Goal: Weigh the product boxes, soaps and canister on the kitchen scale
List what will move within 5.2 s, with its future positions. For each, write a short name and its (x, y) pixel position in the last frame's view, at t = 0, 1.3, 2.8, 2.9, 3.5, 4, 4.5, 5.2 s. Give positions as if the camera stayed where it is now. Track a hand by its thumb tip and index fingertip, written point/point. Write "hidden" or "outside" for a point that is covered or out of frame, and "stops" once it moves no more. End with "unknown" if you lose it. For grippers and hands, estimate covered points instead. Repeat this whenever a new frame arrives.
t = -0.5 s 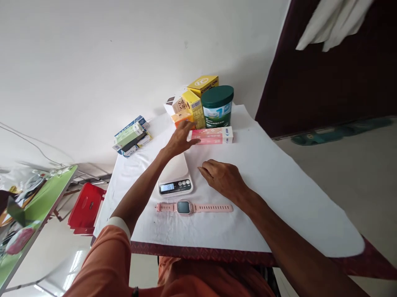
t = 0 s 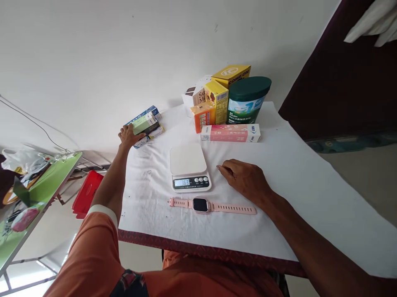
light green toothpaste box: (143, 125) (191, 157) (239, 123) (235, 124) stops
light green toothpaste box: (142, 120) (142, 120) (142, 120) (142, 120) (142, 120) (142, 121) (176, 151) (185, 157)
left hand: (145, 133)/(133, 125) (183, 163)/(176, 144) (228, 131)/(228, 117) (217, 130)/(216, 114) (142, 128)/(131, 121) (137, 126)/(134, 124) (164, 154)/(161, 147) (173, 154)/(169, 139)

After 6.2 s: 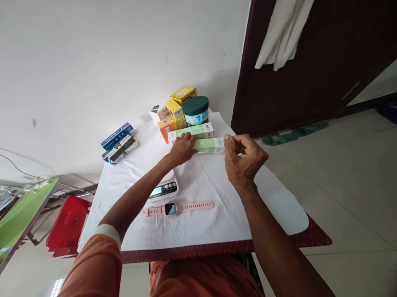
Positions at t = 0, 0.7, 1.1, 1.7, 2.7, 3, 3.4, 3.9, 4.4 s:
black and white R&O box: (121, 148) (123, 146) (131, 148) (158, 168) (160, 167) (173, 138) (191, 127) (186, 130) (186, 130)
left hand: (195, 151)/(196, 143) (124, 155)/(118, 150) (128, 159)/(124, 154) (146, 173)/(144, 160) (155, 173)/(154, 164) (166, 147)/(164, 137) (188, 132)/(186, 123) (137, 139)/(130, 131) (121, 141)/(113, 138)
right hand: (226, 135)/(227, 147) (193, 154)/(199, 164) (193, 156)/(199, 165) (191, 160)/(196, 167) (183, 178)/(184, 184) (183, 176)/(184, 181) (184, 177)/(184, 181) (182, 176)/(186, 183) (182, 174)/(186, 181)

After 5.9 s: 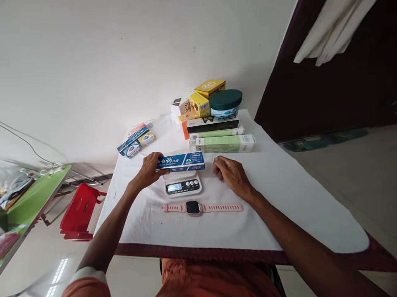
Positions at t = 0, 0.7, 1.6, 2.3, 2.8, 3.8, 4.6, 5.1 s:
blue Yunnan Baiyao toothpaste box: (179, 163) (174, 164) (174, 164) (179, 163) (188, 145) (220, 148) (216, 113) (215, 113)
left hand: (168, 169)/(165, 160) (148, 167)/(138, 156) (143, 178)/(142, 169) (175, 168)/(171, 152) (185, 153)/(183, 141) (207, 151)/(214, 132) (210, 117)/(207, 105) (212, 122)/(208, 106)
right hand: (215, 160)/(218, 172) (213, 160)/(215, 172) (214, 166)/(218, 178) (214, 164)/(218, 176) (220, 161)/(224, 175) (214, 168)/(220, 179) stops

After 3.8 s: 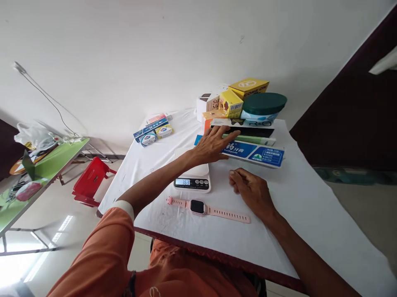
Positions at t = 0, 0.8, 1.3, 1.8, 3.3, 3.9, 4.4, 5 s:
blue Yunnan Baiyao toothpaste box: (242, 152) (250, 113) stops
white and blue soap box: (148, 139) (148, 139) (148, 139) (150, 135) (192, 159) (194, 159) (254, 144) (257, 140)
left hand: (226, 153)/(240, 134) (241, 117)/(241, 103) (242, 122)/(241, 104) (161, 136)/(156, 129) (192, 157)/(187, 137) (193, 167)/(193, 151) (248, 154)/(253, 135) (250, 150)/(251, 135)
right hand: (231, 171)/(234, 184) (233, 170)/(237, 183) (233, 171)/(237, 183) (229, 171)/(234, 184) (229, 172)/(233, 184) (216, 188)/(218, 194) (217, 188)/(221, 193) (218, 189)/(221, 193)

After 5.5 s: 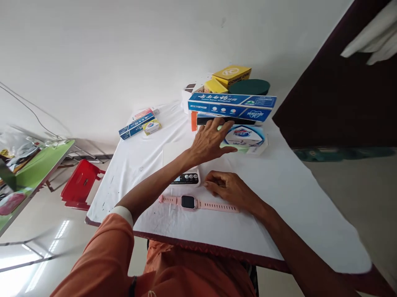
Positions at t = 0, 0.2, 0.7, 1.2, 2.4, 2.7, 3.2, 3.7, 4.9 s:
yellow and white soap box: (151, 127) (151, 127) (154, 125) (171, 142) (180, 155) (189, 141) (214, 129) (212, 131) (218, 132)
left hand: (233, 146)/(232, 124) (185, 129)/(180, 116) (157, 131)/(152, 126) (170, 148)/(166, 137) (181, 164)/(178, 148) (189, 151)/(186, 135) (211, 138)/(212, 118) (209, 142)/(211, 122) (200, 139)/(200, 119)

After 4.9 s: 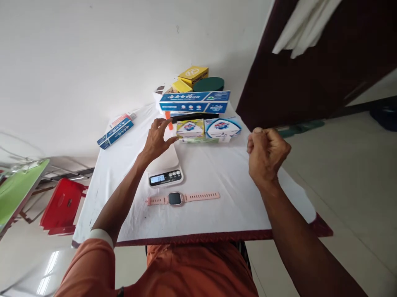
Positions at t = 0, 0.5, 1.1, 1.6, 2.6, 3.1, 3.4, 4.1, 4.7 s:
blue Yunnan Baiyao toothpaste box: (115, 133) (116, 132) (120, 140) (162, 157) (164, 155) (193, 129) (213, 113) (208, 119) (208, 119)
left hand: (176, 137)/(173, 119) (124, 139)/(114, 130) (118, 150)/(111, 143) (152, 167)/(150, 152) (155, 166)/(154, 150) (179, 144)/(173, 126) (201, 126)/(197, 108) (137, 125)/(130, 118) (124, 127)/(119, 123)

